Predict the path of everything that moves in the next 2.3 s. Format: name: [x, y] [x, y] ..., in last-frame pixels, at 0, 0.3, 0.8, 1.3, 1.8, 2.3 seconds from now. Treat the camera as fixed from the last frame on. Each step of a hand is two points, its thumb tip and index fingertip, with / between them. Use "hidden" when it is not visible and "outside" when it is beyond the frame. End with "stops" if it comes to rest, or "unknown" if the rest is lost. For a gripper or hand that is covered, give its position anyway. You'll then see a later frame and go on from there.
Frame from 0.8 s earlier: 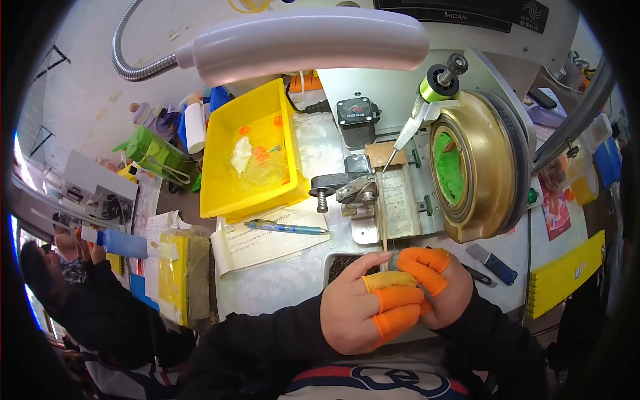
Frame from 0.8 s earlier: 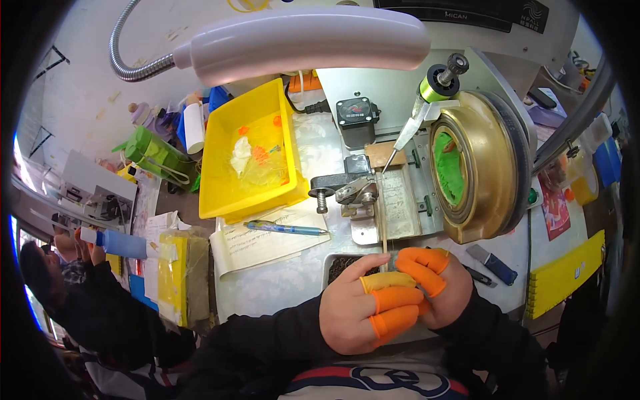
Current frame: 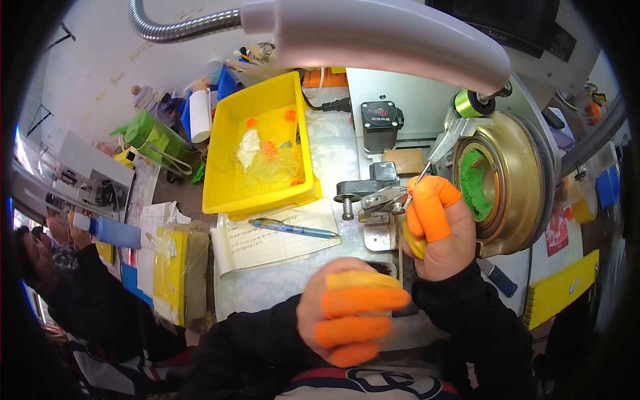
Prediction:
small dark fishing hook: hidden [328, 187] [347, 182] hidden hidden hidden
left hand: [377, 354]/[391, 318] [305, 190]/[328, 181] [342, 192]/[362, 186] [384, 244]/[366, 203] [377, 234]/[352, 216] [382, 223]/[363, 211]

